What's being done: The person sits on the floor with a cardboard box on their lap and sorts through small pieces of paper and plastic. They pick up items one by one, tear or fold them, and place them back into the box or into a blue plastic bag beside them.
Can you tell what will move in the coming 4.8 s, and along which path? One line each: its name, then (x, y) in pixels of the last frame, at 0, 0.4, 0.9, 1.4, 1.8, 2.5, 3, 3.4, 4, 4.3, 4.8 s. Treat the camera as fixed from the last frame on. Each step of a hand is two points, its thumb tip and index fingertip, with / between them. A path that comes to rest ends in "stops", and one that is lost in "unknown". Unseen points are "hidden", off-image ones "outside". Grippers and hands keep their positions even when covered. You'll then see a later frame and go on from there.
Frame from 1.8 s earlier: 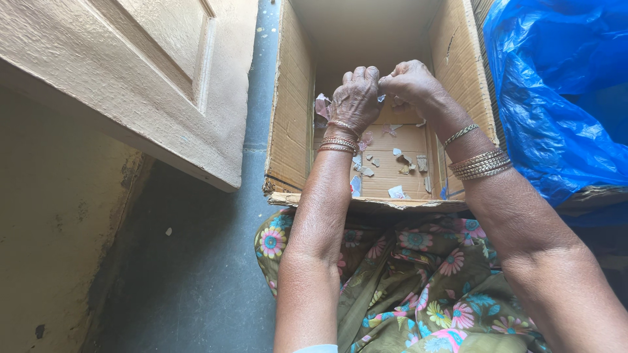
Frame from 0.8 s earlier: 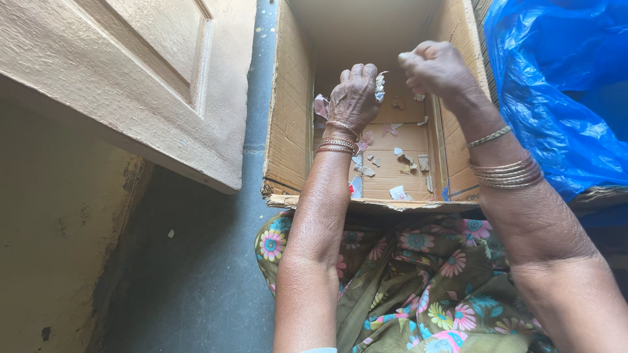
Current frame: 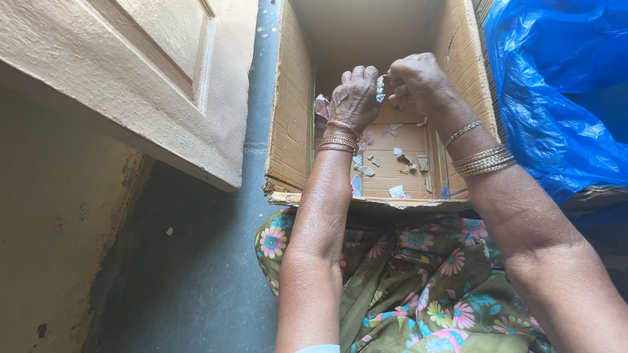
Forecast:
brown and pink paper scrap: hidden (383, 77) (407, 54) (611, 103) hidden hidden hidden hidden hidden hidden hidden
right hand: (390, 71)/(392, 78) (381, 73)/(384, 78) (436, 38)/(434, 41) outside/(591, 18) (386, 94)/(392, 88) (378, 88)/(385, 85) (517, 12)/(508, 7) (495, 14)/(492, 16) (376, 93)/(383, 85) (414, 53)/(409, 56) (605, 11)/(593, 17)

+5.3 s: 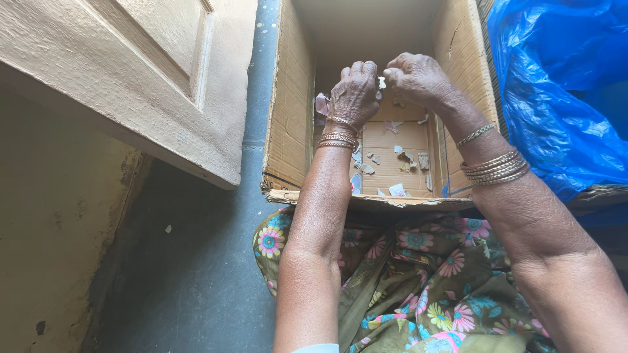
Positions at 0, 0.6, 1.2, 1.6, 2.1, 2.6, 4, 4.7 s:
left hand: (376, 88)/(371, 72) (376, 88)/(370, 72) (380, 89)/(372, 74) (385, 82)/(377, 73) (366, 78)/(365, 78) (367, 82)/(369, 80) (372, 74)/(375, 72) (365, 73)/(367, 72)
right hand: (385, 71)/(388, 67) (378, 77)/(378, 74) (381, 76)/(382, 77) (388, 73)/(385, 68) (440, 28)/(435, 20) outside/(609, 19) (496, 10)/(493, 6) (392, 74)/(398, 71)

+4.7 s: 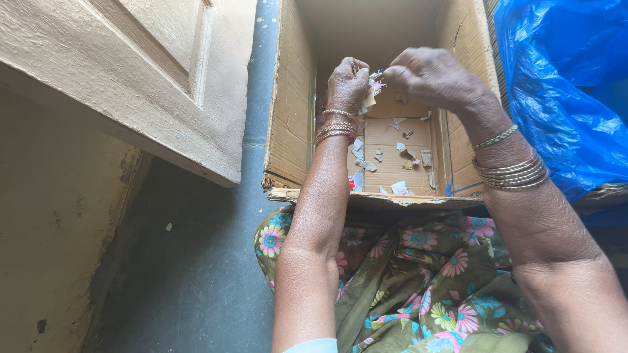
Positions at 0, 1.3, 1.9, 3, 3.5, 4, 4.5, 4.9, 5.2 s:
bunch of torn paper scraps: (372, 90) (372, 88) (374, 93) (377, 93) (374, 92) (377, 95) (378, 101) (377, 105) (377, 106)
left hand: (364, 70)/(366, 69) (363, 68)/(365, 68) (366, 67)/(367, 67) (370, 71)/(370, 70) (369, 70)/(370, 68) (371, 70)/(371, 68) (374, 77)/(375, 68) (383, 86)/(357, 47) (390, 87)/(353, 42)
right hand: (392, 70)/(397, 68) (387, 72)/(384, 72) (394, 70)/(392, 71) (410, 48)/(409, 45) (375, 80)/(377, 80) (534, 2)/outside unknown

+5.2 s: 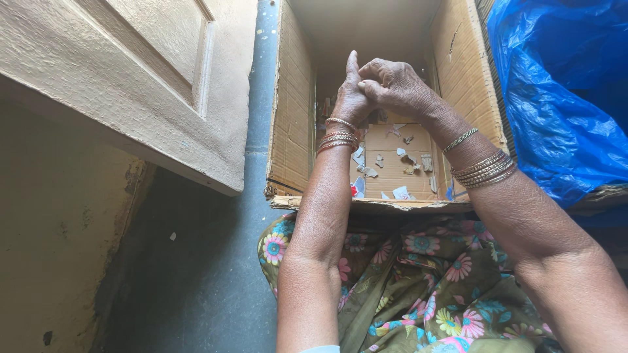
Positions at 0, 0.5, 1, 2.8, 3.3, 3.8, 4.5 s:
bunch of torn paper scraps: (377, 112) (379, 113) (362, 95) (347, 86) (369, 94) stops
beige cardboard scrap: hidden (396, 61) (590, 93) hidden hidden hidden hidden
lilac paper scrap: hidden hidden (366, 79) (352, 70) (374, 79) (373, 82) hidden
left hand: (389, 92)/(351, 49) (376, 97)/(364, 62) (354, 73)/(353, 62) (337, 66)/(336, 60) (362, 65)/(362, 60) (367, 70)/(367, 66) (369, 64)/(372, 61)
right hand: (365, 86)/(362, 76) (416, 54)/(402, 46) outside outside/(601, 1) (408, 49)/(407, 48) (374, 82)/(377, 80) outside/(595, 3)

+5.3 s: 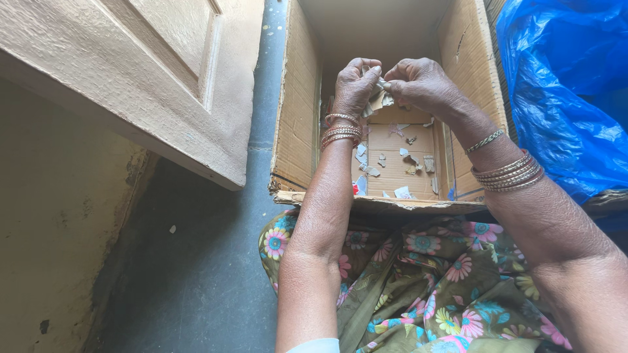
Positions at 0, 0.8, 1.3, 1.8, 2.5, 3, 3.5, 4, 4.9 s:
bunch of torn paper scraps: (380, 97) (381, 97) (383, 97) (387, 106) (386, 109) (379, 102) (369, 98) stops
jagged tan cardboard scrap: hidden hidden hidden hidden hidden (384, 103) (378, 98) (410, 50) hidden
left hand: (378, 69)/(378, 65) (379, 65)/(380, 63) (384, 69)/(386, 63) (394, 81)/(381, 53) (392, 87)/(384, 64) (381, 76)/(381, 66) (370, 77)/(370, 73) (369, 78)/(372, 75) (373, 74)/(376, 74)
right hand: (386, 84)/(387, 81) (399, 64)/(395, 63) outside/(593, 14) (416, 55)/(409, 53) (428, 27)/(422, 31) outside/(607, 27) (388, 95)/(381, 85) (419, 64)/(418, 60) (380, 91)/(379, 91)

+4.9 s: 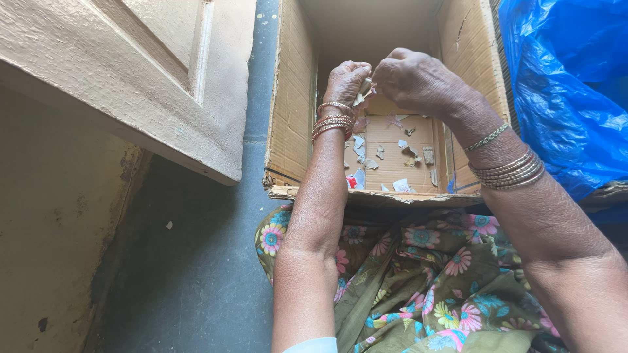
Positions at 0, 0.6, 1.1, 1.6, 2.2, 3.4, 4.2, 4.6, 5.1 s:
right hand: (376, 81)/(375, 81) (378, 82)/(376, 81) (465, 20)/(464, 36) outside (374, 81)/(368, 75) (361, 97)/(358, 80) outside (379, 72)/(377, 65) (412, 51)/(403, 44)

